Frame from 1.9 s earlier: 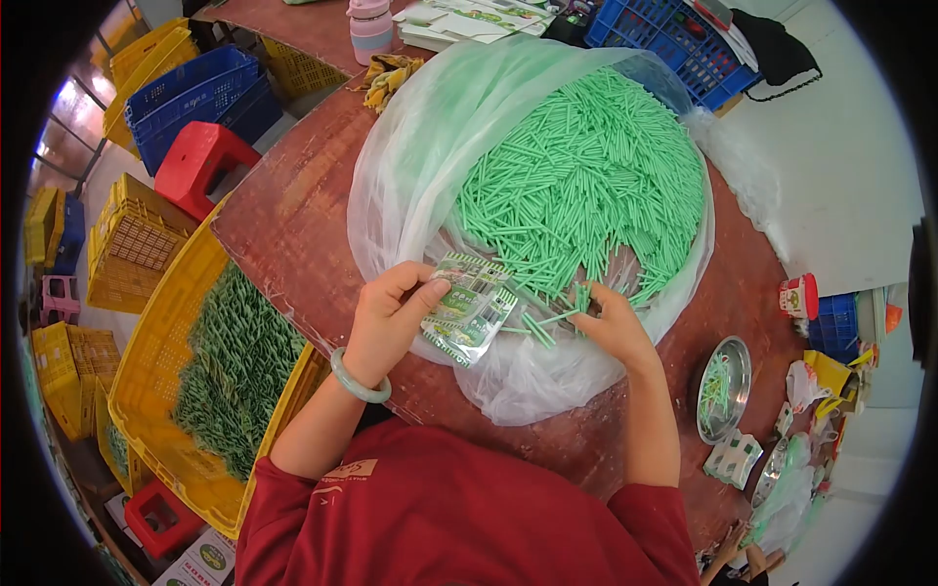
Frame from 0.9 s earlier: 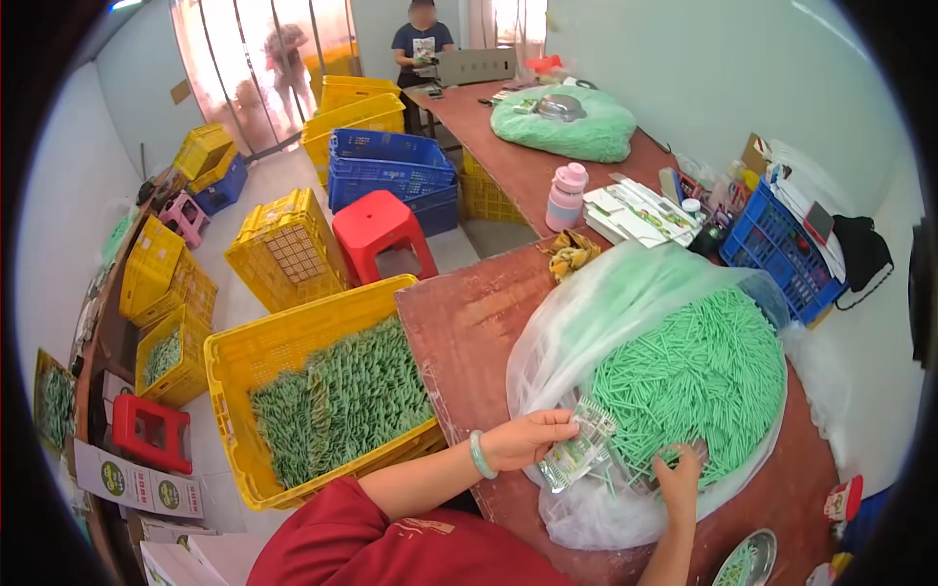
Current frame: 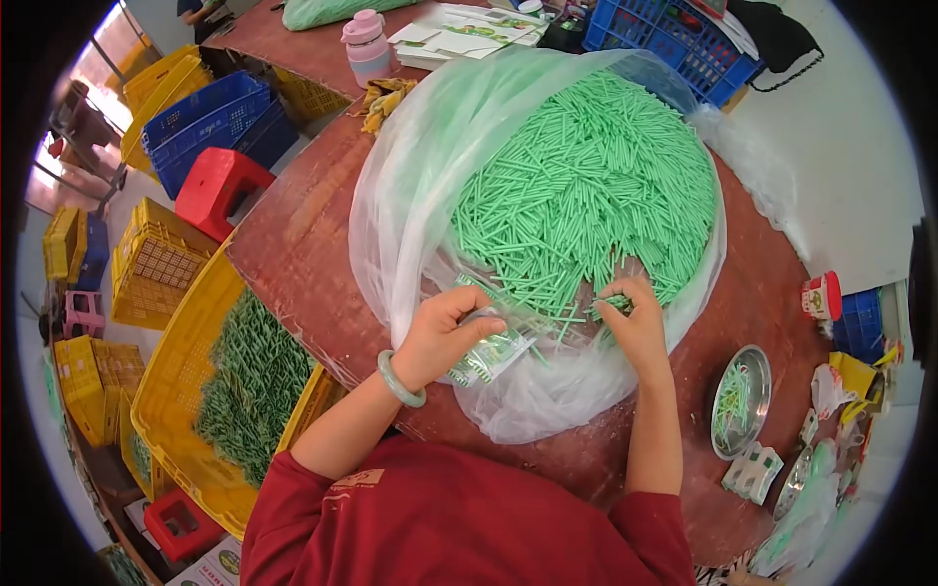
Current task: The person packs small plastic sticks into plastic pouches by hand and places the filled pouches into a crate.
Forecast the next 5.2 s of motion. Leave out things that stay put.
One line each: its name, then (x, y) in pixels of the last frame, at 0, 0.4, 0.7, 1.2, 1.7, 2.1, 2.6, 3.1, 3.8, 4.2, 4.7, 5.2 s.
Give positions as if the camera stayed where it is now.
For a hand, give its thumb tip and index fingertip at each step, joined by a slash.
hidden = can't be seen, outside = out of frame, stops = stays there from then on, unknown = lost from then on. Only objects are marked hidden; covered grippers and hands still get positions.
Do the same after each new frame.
green printed plastic pouch: (494, 337) (521, 347) (526, 338) (545, 331) (560, 316) (545, 297) (223, 383) hidden hidden hidden hidden hidden
bunch of green plastic sticks: (616, 303) (611, 306) (578, 313) (577, 309) hidden hidden hidden hidden hidden hidden hidden hidden
left hand: (494, 327)/(492, 323) (510, 342)/(509, 335) (517, 333)/(524, 322) (535, 324)/(547, 306) (550, 304)/(559, 294) (538, 315)/(544, 279) (220, 386)/(214, 390) (251, 432)/(253, 428) (243, 362)/(241, 352) (407, 346)/(408, 331) (469, 326)/(446, 307) (440, 310)/(443, 296)
right hand: (602, 307)/(607, 294) (611, 311)/(618, 295) (569, 328)/(574, 307) (572, 321)/(574, 300) (569, 324)/(575, 253) (560, 323)/(556, 256) (576, 259)/(564, 224) (611, 251)/(610, 225) (663, 278)/(665, 264) (642, 264)/(651, 244) (642, 265)/(645, 249) (642, 276)/(649, 261)

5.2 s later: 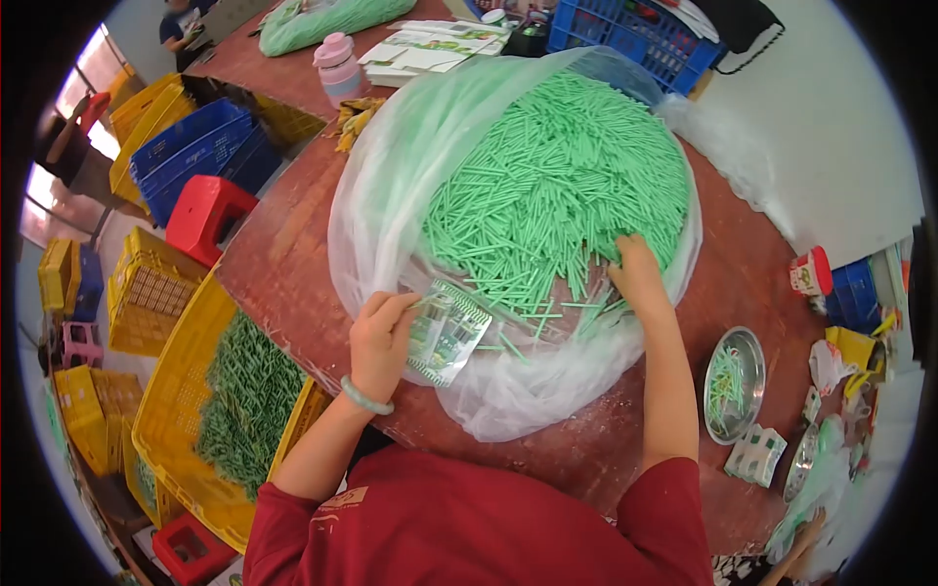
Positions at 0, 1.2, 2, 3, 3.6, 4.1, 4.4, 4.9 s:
green printed plastic pouch: (446, 330) (427, 327) (411, 308) (503, 329) (506, 312) (416, 325) (215, 393) hidden
bunch of green plastic sticks: hidden hidden (618, 256) (555, 289) (508, 306) hidden hidden hidden
left hand: (415, 313)/(416, 300) (400, 321)/(402, 309) (369, 296)/(386, 282) (479, 334)/(479, 328) (487, 309)/(498, 297) (401, 341)/(401, 311) (206, 400)/(206, 400) (246, 445)/(248, 445)
right hand: (617, 268)/(622, 252) (616, 259)/(623, 249) (613, 262)/(618, 253) (551, 299)/(550, 282) (525, 313)/(526, 247) (480, 327)/(452, 307) (577, 266)/(565, 250) (600, 259)/(592, 242)

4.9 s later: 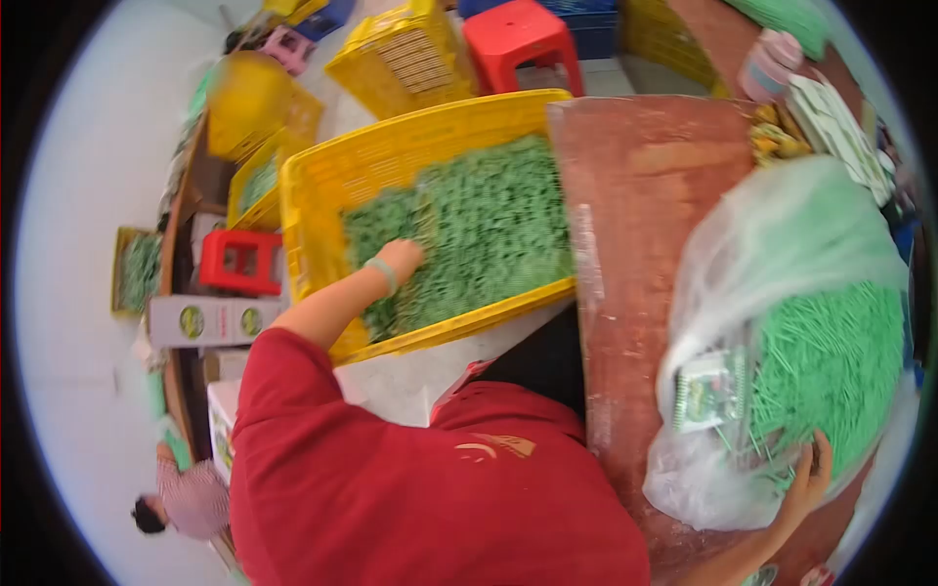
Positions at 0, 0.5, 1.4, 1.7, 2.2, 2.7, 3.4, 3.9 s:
green printed plastic pouch: (709, 390) (709, 390) (709, 390) (709, 390) (709, 390) (717, 392) (720, 427) (723, 430)
bunch of green plastic sticks: hidden hidden hidden hidden hidden (809, 458) (800, 465) (802, 481)
left hand: (404, 262)/(405, 263) (464, 235)/(457, 220) (726, 392)/(742, 373) (719, 398)/(730, 368) (716, 383)/(726, 365) (726, 370)/(732, 363) (747, 430)/(751, 423) (743, 433)/(749, 426)
right hand: (809, 450)/(817, 432) (813, 466)/(823, 457) (797, 463)/(825, 449) (793, 462)/(815, 448) (794, 462)/(812, 451) (798, 463)/(810, 452) (793, 459)/(800, 455) (800, 486)/(811, 479)

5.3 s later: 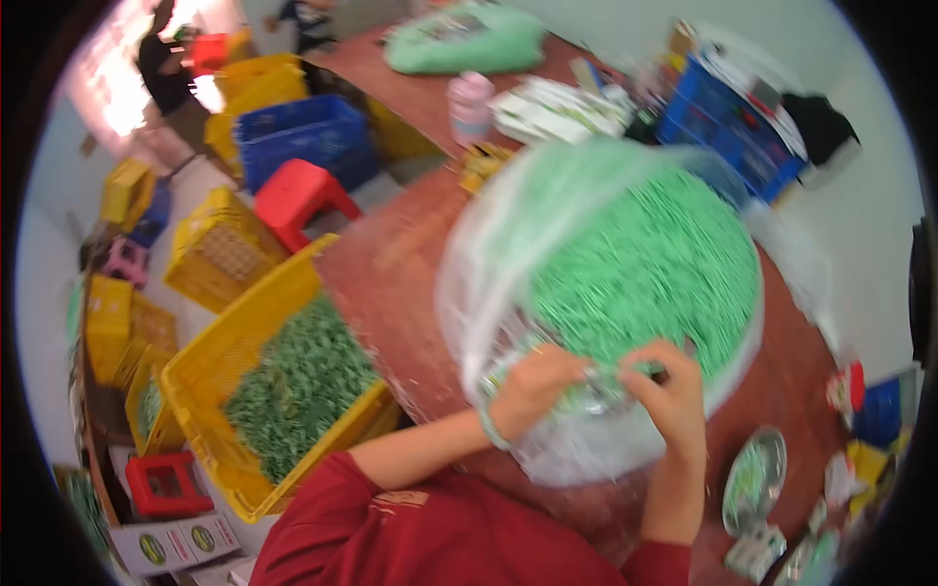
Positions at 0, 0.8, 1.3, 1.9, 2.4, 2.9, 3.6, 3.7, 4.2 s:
green printed plastic pouch: (586, 390) (613, 384) (594, 338) (265, 397) hidden hidden hidden hidden hidden
left hand: (577, 379)/(585, 367) (613, 366)/(622, 366) (588, 349)/(597, 328) (260, 396)/(261, 396) (280, 428)/(286, 424) (285, 421)/(286, 421) (305, 355)/(306, 352) (318, 359)/(320, 353) (424, 375)/(428, 363)
right hand: (624, 379)/(627, 366) (604, 404)/(618, 341) (617, 356)/(616, 305) (597, 321)/(589, 290) (655, 339)/(653, 313) (676, 366)/(683, 348) (702, 389)/(704, 366) (699, 388)/(697, 364) (694, 375)/(704, 364)

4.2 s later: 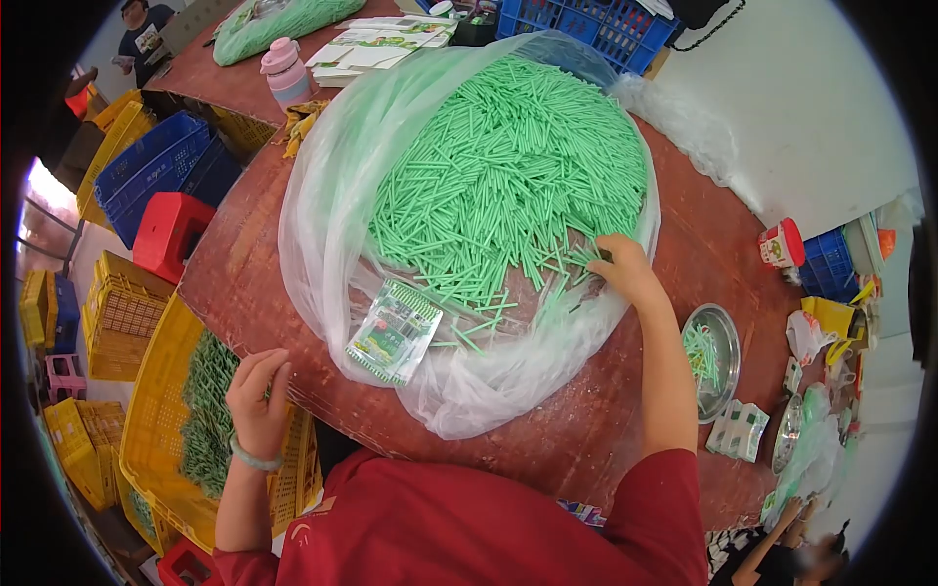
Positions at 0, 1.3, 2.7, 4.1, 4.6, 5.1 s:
green printed plastic pouch: (394, 331) (394, 330) (446, 335) (482, 259) (489, 256) (445, 285)
bunch of green plastic sticks: hidden (578, 257) (535, 263) (517, 263) (482, 259) hidden
left hand: (284, 370)/(282, 357) (358, 311)/(357, 306) (432, 320)/(436, 309) (474, 282)/(484, 255) (480, 283)/(490, 252) (428, 314)/(439, 270)
right hand: (594, 270)/(602, 255) (587, 266)/(582, 247) (521, 265)/(526, 250) (504, 282)/(503, 230) (513, 285)/(509, 222) (459, 301)/(426, 226)

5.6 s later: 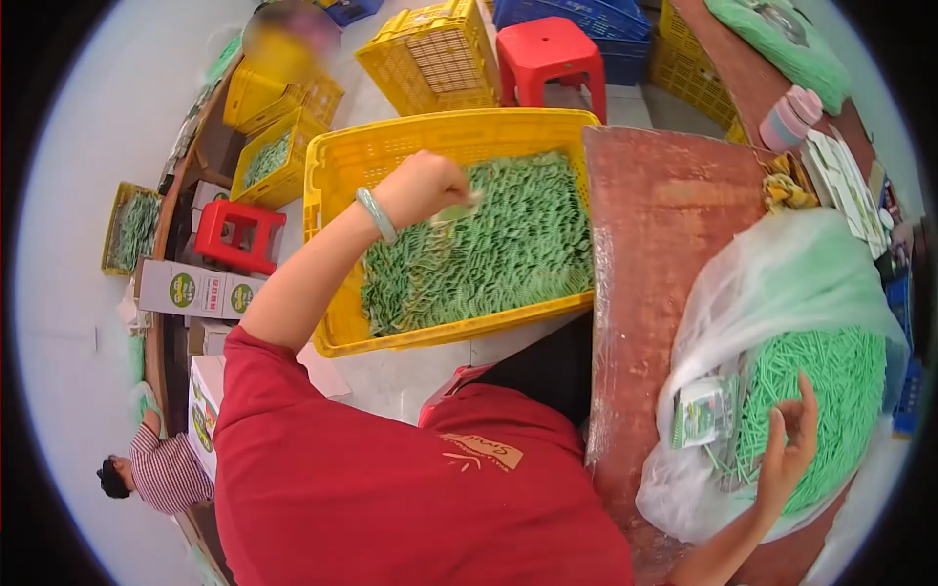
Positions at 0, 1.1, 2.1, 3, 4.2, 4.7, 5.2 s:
green printed plastic pouch: (703, 412) (703, 412) (703, 412) (710, 417) (717, 444) (722, 434) (739, 441)
bunch of green plastic sticks: hidden hidden hidden hidden (780, 473) (784, 480) (794, 492)
left hand: (460, 202)/(459, 199) (441, 247)/(447, 230) (718, 412)/(733, 387) (727, 398)/(741, 391) (751, 441)/(752, 441) (756, 435)/(756, 436) (751, 447)/(748, 440)
right hand: (777, 416)/(803, 378) (794, 496)/(803, 488) (767, 474)/(787, 464) (761, 472)/(781, 466) (767, 479)/(773, 471) (775, 476)/(781, 474) (792, 487)/(798, 481)

